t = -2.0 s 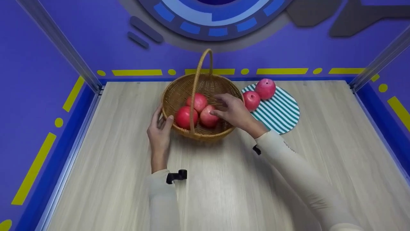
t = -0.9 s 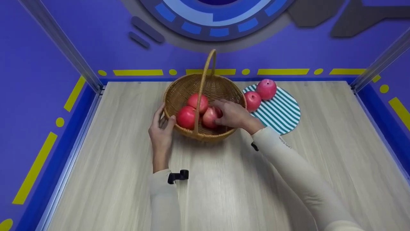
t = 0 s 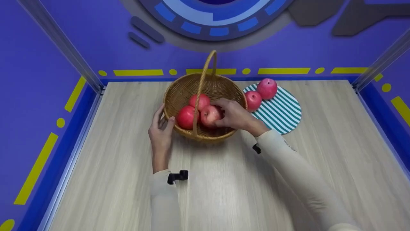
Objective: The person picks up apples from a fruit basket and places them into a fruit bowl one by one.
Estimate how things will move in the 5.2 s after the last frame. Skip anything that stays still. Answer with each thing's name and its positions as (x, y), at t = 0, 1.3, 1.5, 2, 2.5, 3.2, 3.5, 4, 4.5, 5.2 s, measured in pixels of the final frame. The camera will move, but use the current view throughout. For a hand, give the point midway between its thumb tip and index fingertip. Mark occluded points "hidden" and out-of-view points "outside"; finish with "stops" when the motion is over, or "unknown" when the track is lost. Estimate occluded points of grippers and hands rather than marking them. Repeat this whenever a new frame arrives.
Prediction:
pinkish-red apple: (211, 116) (238, 98) (243, 98) (255, 100) (266, 99) (278, 100) (278, 101) (277, 102) (274, 104) (274, 105)
right hand: (214, 116) (243, 101) (249, 101) (261, 104) (272, 102) (283, 103) (282, 104) (282, 104) (280, 106) (279, 107)

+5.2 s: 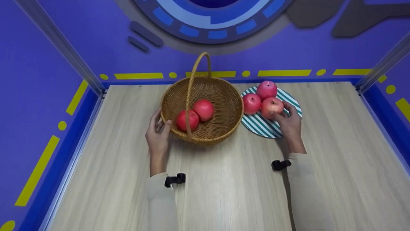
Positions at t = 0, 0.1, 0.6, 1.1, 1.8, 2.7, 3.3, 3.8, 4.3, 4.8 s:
right hand: (279, 109) (279, 109) (279, 110) (284, 107) (282, 101) (247, 103) (226, 107) (215, 109) (210, 111) (205, 113)

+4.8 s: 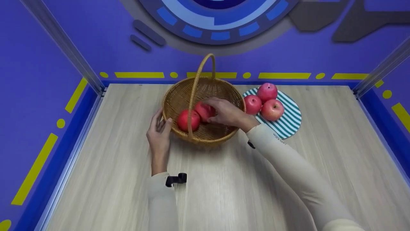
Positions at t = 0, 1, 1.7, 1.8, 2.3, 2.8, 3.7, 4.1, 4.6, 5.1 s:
red apple: (205, 112) (207, 116) (210, 118) (211, 117) (213, 113) (216, 109) (228, 105) (235, 107) (244, 107) (247, 108)
right hand: (206, 114) (208, 118) (209, 119) (210, 119) (213, 115) (217, 110) (232, 107) (240, 109) (249, 109) (252, 110)

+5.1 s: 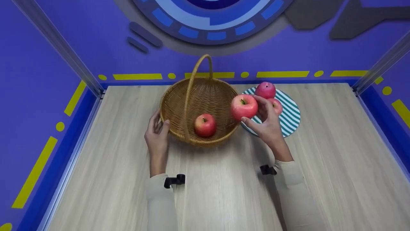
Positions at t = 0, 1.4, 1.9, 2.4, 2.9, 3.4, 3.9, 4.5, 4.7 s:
red apple: (244, 107) (291, 99) (297, 104) (296, 108) (294, 111) stops
right hand: (250, 109) (297, 101) (302, 106) (303, 109) (300, 111) (299, 112) (299, 112) (302, 106) (298, 105)

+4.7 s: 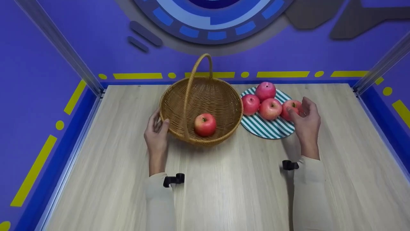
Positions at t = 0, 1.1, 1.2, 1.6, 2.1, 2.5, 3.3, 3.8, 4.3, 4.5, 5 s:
right hand: (299, 105) (261, 108) (255, 109) (244, 109) (226, 113) (215, 115) (208, 121) stops

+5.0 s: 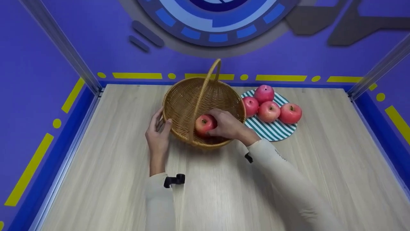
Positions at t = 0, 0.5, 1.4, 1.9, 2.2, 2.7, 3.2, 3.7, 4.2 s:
red apple with yellow patch: (206, 126) (207, 120) (236, 110) (255, 109) (262, 113) (266, 122) (270, 127) (272, 129) (272, 130)
right hand: (208, 126) (209, 120) (240, 112) (260, 112) (266, 115) (271, 122) (275, 128) (276, 130) (277, 131)

